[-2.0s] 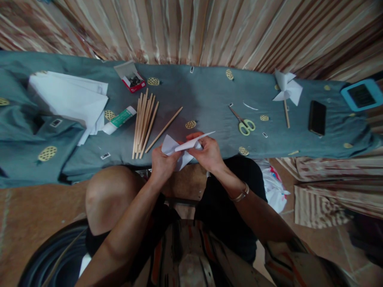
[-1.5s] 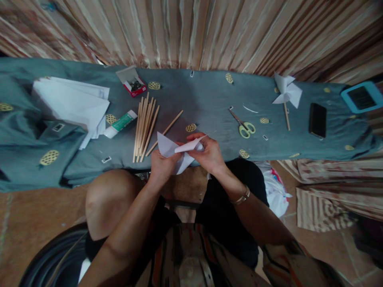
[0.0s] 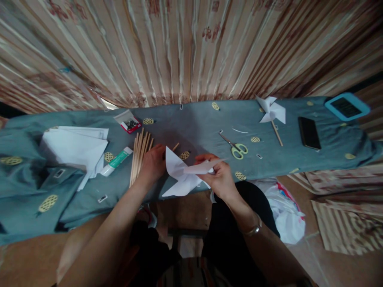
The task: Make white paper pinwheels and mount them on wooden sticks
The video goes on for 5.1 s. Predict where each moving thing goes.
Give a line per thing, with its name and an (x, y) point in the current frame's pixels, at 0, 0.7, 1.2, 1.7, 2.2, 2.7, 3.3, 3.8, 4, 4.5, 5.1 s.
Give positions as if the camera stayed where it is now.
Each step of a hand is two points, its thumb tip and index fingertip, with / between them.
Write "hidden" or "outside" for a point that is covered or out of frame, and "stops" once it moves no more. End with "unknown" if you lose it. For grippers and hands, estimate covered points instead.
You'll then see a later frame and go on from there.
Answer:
large white paper pinwheel head: (186, 173) (196, 174) (197, 174) (197, 174) (195, 174) (186, 184) (178, 191) stops
wooden stick: (164, 159) (191, 164) (194, 165) (195, 165) (195, 166) (184, 193) (172, 226) (175, 231) (175, 230) (176, 233) (176, 235)
left hand: (171, 156)/(173, 157) (186, 170)/(187, 168) (186, 172)/(186, 170) (185, 173)/(185, 170) (177, 174)/(183, 174) (184, 195)/(181, 187) (179, 205)/(177, 204) (179, 210)/(184, 206) (179, 209)/(184, 206) (178, 208)/(184, 211) (179, 205)/(186, 213)
right hand: (194, 173)/(195, 162) (204, 174)/(208, 159) (204, 175)/(208, 158) (202, 175)/(209, 157) (203, 175)/(208, 159) (195, 180)/(191, 172) (182, 184)/(176, 181) (180, 184)/(177, 182) stops

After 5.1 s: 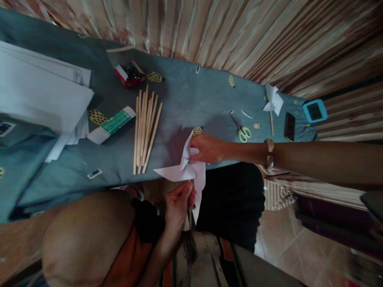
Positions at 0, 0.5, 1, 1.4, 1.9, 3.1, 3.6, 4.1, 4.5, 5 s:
large white paper pinwheel head: (187, 166) (188, 166) (188, 162) (193, 156) (226, 101) (221, 93) (204, 74) (207, 71) (220, 86) (221, 87)
wooden stick: (190, 209) (189, 211) (191, 205) (195, 197) (217, 156) (206, 136) (201, 126) (203, 122) (206, 130) (205, 135)
left hand: (194, 181)/(197, 189) (195, 181)/(196, 193) (197, 183)/(196, 183) (202, 180)/(199, 181) (233, 143)/(219, 139) (217, 126)/(208, 121) (210, 113)/(201, 111) (208, 124)/(201, 119) (212, 132)/(204, 126) (211, 132)/(205, 127)
right hand: (192, 160)/(188, 159) (191, 161)/(189, 158) (191, 159)/(187, 153) (215, 136)/(214, 126) (282, 100)/(275, 96) (243, 94)/(237, 92) (200, 145)/(196, 145) (201, 137)/(199, 141) (265, 91)/(257, 90) (244, 97)/(240, 96)

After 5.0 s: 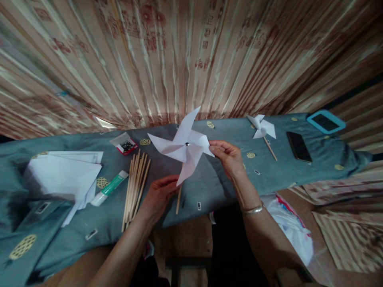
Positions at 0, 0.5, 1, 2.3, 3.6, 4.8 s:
large white paper pinwheel head: (187, 144) (182, 142) (178, 141) (185, 143) (189, 146) (178, 142)
wooden stick: (180, 187) (179, 178) (178, 176) (180, 182) (182, 181) (179, 176)
right hand: (208, 147)/(209, 144) (200, 157)/(201, 156) (188, 167)/(189, 173) (211, 153)/(213, 149) (221, 146)/(225, 137) (192, 165)/(193, 170)

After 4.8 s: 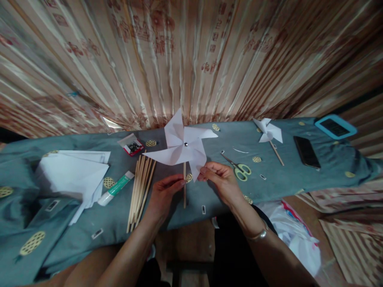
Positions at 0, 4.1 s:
large white paper pinwheel head: (186, 144) (272, 129)
wooden stick: (185, 179) (276, 149)
left hand: (188, 181)/(183, 177) (192, 218)/(195, 219)

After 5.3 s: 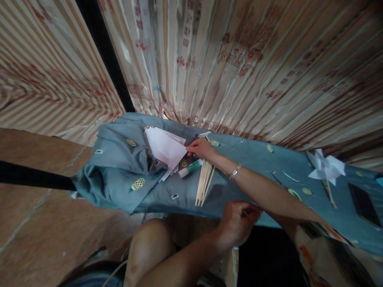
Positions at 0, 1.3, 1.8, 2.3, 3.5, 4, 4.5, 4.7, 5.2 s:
square white paper sheet: (168, 149) (259, 182) (257, 183) (263, 183) (248, 183) (249, 183) (249, 184) (250, 184) (253, 185)
left hand: (260, 216)/(266, 215) (243, 195)/(249, 195) (237, 190)/(242, 189) (249, 199)/(258, 188) (243, 212)/(249, 193) (245, 213)/(247, 194) stops
right hand: (186, 149)/(187, 154) (261, 206)/(258, 201) (272, 201)/(266, 183) (278, 207)/(268, 206) (254, 182)/(254, 181) (255, 183)/(255, 179) (252, 188)/(253, 176) (251, 193)/(253, 178) (271, 204)/(276, 188)

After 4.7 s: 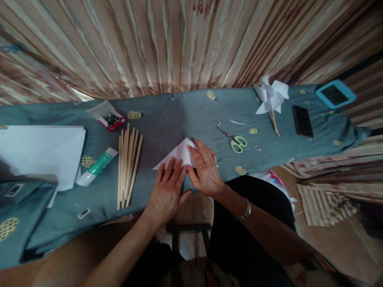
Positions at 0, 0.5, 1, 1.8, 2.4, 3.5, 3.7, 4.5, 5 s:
square white paper sheet: (184, 157) (186, 156) (186, 156) (178, 158) (187, 159) (196, 144) (187, 150) (179, 152) (184, 155)
left hand: (189, 189)/(186, 168) (189, 187)/(187, 168) (188, 188)/(187, 168) (174, 196)/(164, 169) (167, 193)/(159, 171) unknown
right hand: (188, 165)/(187, 147) (213, 166)/(215, 147) (217, 166)/(216, 149) (219, 167)/(212, 149) (206, 175)/(195, 168) (211, 153)/(208, 146) (196, 166)/(191, 156) (193, 160)/(196, 141) (211, 159)/(201, 146)

